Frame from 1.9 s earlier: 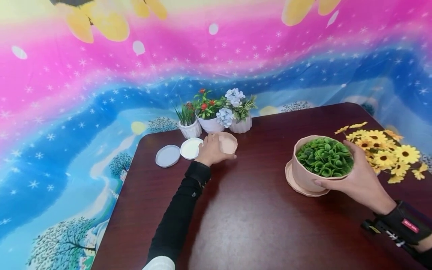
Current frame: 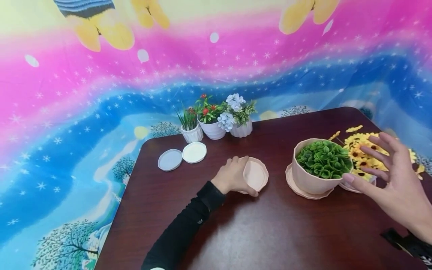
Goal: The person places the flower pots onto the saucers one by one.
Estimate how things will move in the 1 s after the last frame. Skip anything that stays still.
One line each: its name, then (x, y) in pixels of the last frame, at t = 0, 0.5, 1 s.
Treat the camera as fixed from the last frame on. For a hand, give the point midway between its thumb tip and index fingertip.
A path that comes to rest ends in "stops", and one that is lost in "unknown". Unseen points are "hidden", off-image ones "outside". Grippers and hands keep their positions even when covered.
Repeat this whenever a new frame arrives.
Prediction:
left hand: (255, 174) (257, 182) (257, 183)
right hand: (367, 153) (365, 135) (330, 24)

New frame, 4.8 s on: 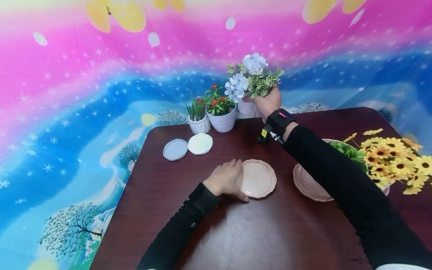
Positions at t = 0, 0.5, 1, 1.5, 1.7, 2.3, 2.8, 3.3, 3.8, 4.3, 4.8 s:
small peach saucer: (257, 178) (257, 178) (257, 178) (257, 178) (262, 184) (268, 184) (269, 184) (273, 186) stops
pot of pale blue flowers: (252, 91) (249, 105) (254, 134) (260, 156) (262, 160) (265, 164) (265, 167) stops
left hand: (247, 179) (246, 184) (246, 181) (252, 182) (253, 182) (255, 182) (254, 182) (239, 169) (206, 139) (205, 142) (211, 145)
right hand: (255, 88) (254, 104) (263, 132) (268, 156) (269, 160) (271, 164) (272, 168) (272, 170) (275, 177) (286, 185) (288, 186)

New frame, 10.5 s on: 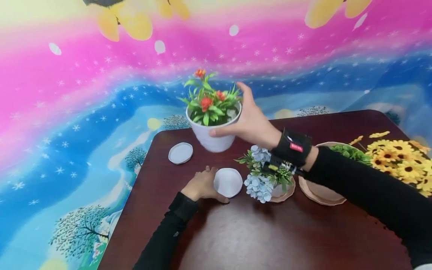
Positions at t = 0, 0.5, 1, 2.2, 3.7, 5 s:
gray saucer: (180, 153) (180, 153) (180, 153) (180, 153) (186, 160) (195, 181)
white pot of red flowers: (214, 119) (224, 161) (224, 169) stops
left hand: (226, 184) (229, 186) (225, 186) (219, 186) (189, 159) (192, 138)
right hand: (227, 105) (235, 144) (233, 155) (232, 164) (330, 163) (331, 167)

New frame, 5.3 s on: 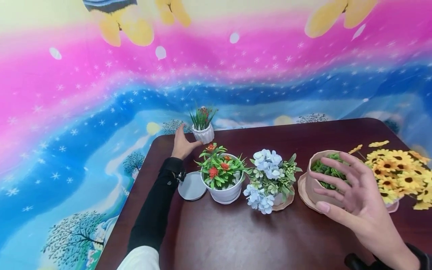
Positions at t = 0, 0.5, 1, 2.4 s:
small ribbed white pot with grass: (203, 127) (202, 128) (203, 128) (186, 163)
left hand: (195, 132) (201, 126) (205, 127) (185, 163)
right hand: (334, 177) (339, 180) (350, 187) (346, 186)

